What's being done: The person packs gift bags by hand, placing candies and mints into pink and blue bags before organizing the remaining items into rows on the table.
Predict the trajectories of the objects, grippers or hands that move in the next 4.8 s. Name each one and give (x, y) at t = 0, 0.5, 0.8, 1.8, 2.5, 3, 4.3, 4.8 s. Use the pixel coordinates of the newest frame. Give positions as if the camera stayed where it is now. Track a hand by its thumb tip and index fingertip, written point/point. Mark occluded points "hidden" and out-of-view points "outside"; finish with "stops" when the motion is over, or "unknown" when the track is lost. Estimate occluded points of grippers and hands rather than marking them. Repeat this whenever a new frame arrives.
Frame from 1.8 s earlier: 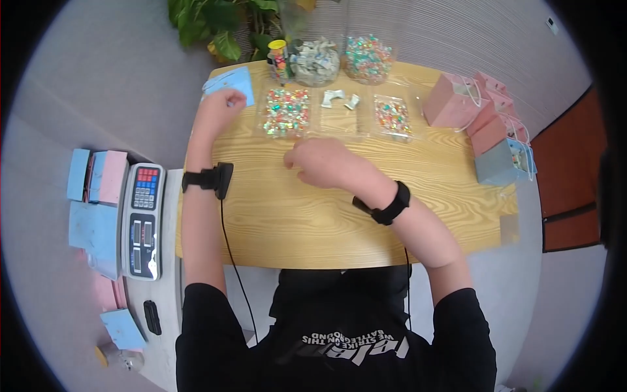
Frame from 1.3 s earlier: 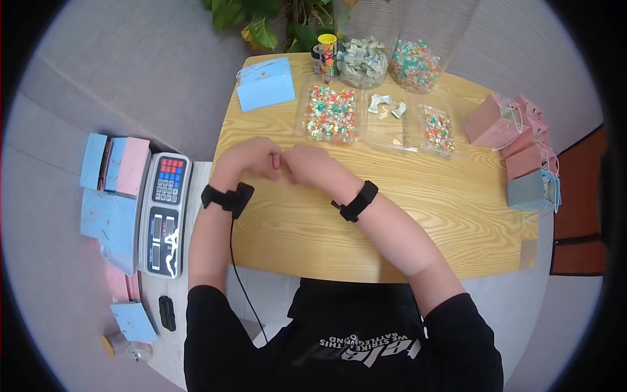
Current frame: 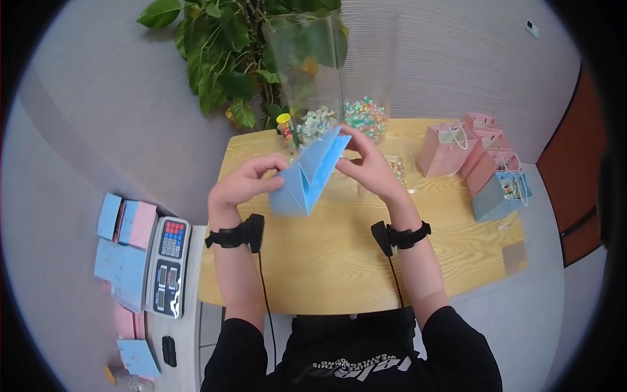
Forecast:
blue paper gift bag: (309, 173) (342, 142) (354, 137) (362, 144) (371, 178) (328, 189) (342, 258) (342, 255)
left hand: (283, 185)/(290, 175) (308, 144)/(311, 131) (309, 130)/(317, 121) (328, 155)/(320, 107) (336, 138)/(339, 121) (288, 155)/(312, 154) (332, 212)/(344, 225) (328, 210)/(342, 220)
right hand: (332, 160)/(337, 129) (373, 140)/(369, 148) (373, 135)/(369, 138) (391, 164)/(391, 157) (374, 182)/(375, 158) (431, 149)/(431, 131) (377, 180)/(370, 161) (383, 188)/(379, 170)

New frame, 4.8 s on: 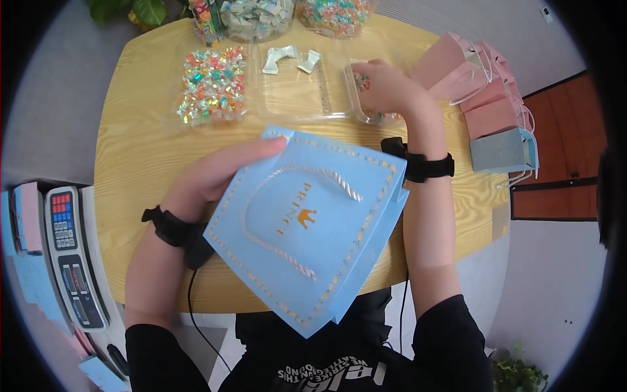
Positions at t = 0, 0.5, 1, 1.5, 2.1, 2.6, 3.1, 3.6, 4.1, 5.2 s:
blue paper gift bag: (306, 225) (306, 194) (307, 202) (304, 204) (304, 209) (305, 214) (299, 196) (267, 201) (274, 177) (266, 155)
handful of colorful wrapped candies: hidden hidden hidden hidden hidden hidden (355, 67) (352, 72) (351, 68) (334, 75)
left hand: (277, 139)/(301, 155) (263, 116)/(298, 130) (277, 119)/(303, 135) (276, 123)/(295, 136) (278, 125)/(299, 139) (276, 128)/(299, 140) (269, 119)/(301, 133) (232, 143)/(252, 148) (208, 149)/(234, 135) (199, 117)/(237, 117)
right hand: (360, 102)/(353, 74) (362, 90)/(360, 84) (371, 87)/(370, 75) (364, 68)/(379, 86) (379, 88)/(383, 85) (366, 92)/(366, 52) (356, 84)/(345, 53) (356, 92)/(347, 70) (355, 91)/(351, 82) (302, 95)/(306, 88)

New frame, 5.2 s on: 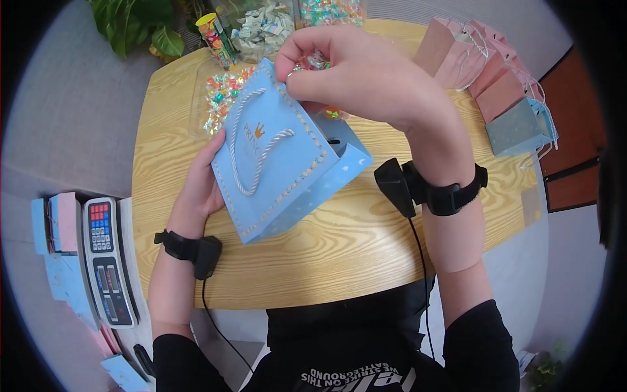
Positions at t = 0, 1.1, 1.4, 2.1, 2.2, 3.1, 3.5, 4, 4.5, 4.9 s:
blue paper gift bag: (282, 157) (237, 172) (133, 157) (160, 151) (165, 152) (177, 151) (177, 151) (171, 150) (162, 144) (163, 142)
handful of colorful wrapped candies: hidden hidden hidden hidden (216, 102) (219, 81) (165, 98) hidden hidden hidden
left hand: (220, 127)/(253, 126) (171, 137)/(206, 130) (113, 151)/(131, 140) (114, 145)/(139, 138) (118, 144)/(141, 139) (122, 140)/(154, 134) (123, 141)/(156, 132) (126, 142)/(155, 136) (121, 142)/(146, 134) (121, 143)/(146, 135)
right hand: (287, 91)/(293, 86) (276, 81)/(265, 83) (276, 90)/(273, 81) (220, 129)/(218, 91) (222, 125)/(218, 90) (220, 93)/(217, 74) (162, 115)/(160, 100) (146, 134)/(140, 122) (180, 83)/(184, 69) (227, 122)/(225, 98)

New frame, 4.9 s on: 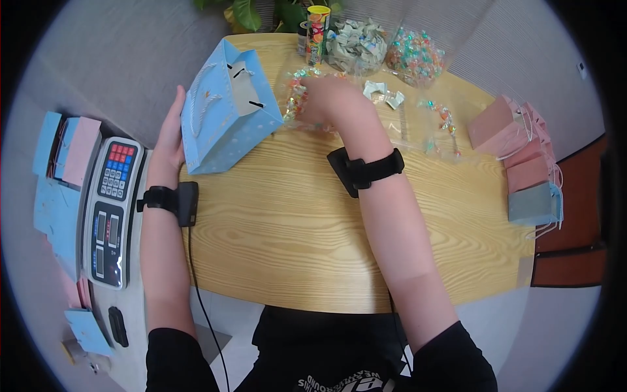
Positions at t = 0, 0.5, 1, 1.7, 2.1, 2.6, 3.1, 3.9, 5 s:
blue paper gift bag: (227, 108) (227, 109) (238, 117) (234, 118) stops
handful of colorful wrapped candies: (302, 100) (304, 96) (321, 73) (265, 66) (254, 70) hidden hidden hidden hidden
right hand: (307, 116)/(308, 92) (312, 111)/(307, 102) (318, 85)/(318, 76) (261, 73)/(260, 64) (243, 82)/(243, 71) (240, 86)/(235, 74) (289, 107)/(293, 71) (305, 103)/(305, 94) (323, 107)/(312, 97)

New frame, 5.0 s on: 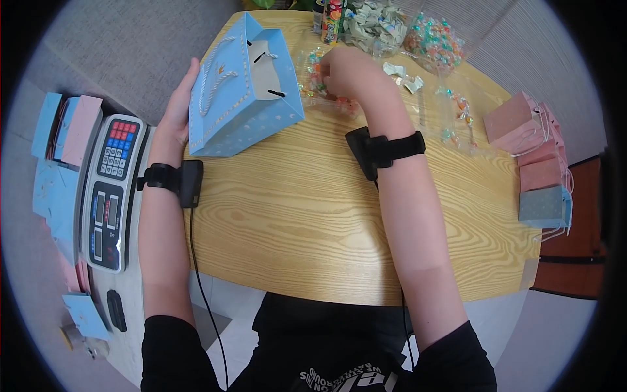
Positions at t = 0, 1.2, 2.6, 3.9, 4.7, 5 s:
right hand: (339, 86)/(326, 75) (255, 58)/(249, 47) (316, 92)/(316, 75) (262, 32)/(255, 22) (318, 76)/(323, 47) (315, 98)/(316, 73)

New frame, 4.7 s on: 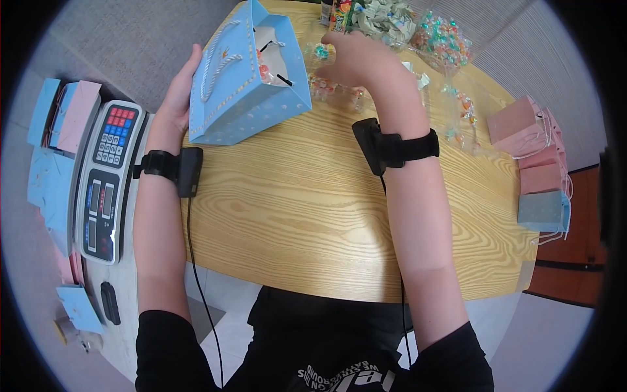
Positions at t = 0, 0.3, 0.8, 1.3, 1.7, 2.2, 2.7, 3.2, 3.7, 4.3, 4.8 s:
handful of colorful wrapped candies: hidden (320, 70) (329, 67) (326, 5) hidden hidden hidden hidden hidden hidden hidden
handful of colorful wrapped candies: hidden hidden hidden hidden hidden hidden (323, 63) (325, 66) (334, 20) hidden hidden
right hand: (326, 67)/(332, 38) (321, 89)/(323, 64) (332, 73)/(332, 67) (315, 10)/(318, 5) (269, 48)/(265, 35) (335, 73)/(353, 79) (315, 76)/(323, 46) (329, 75)/(321, 65) (335, 30)/(329, 22) (318, 19)/(302, 13) (347, 82)/(332, 69)

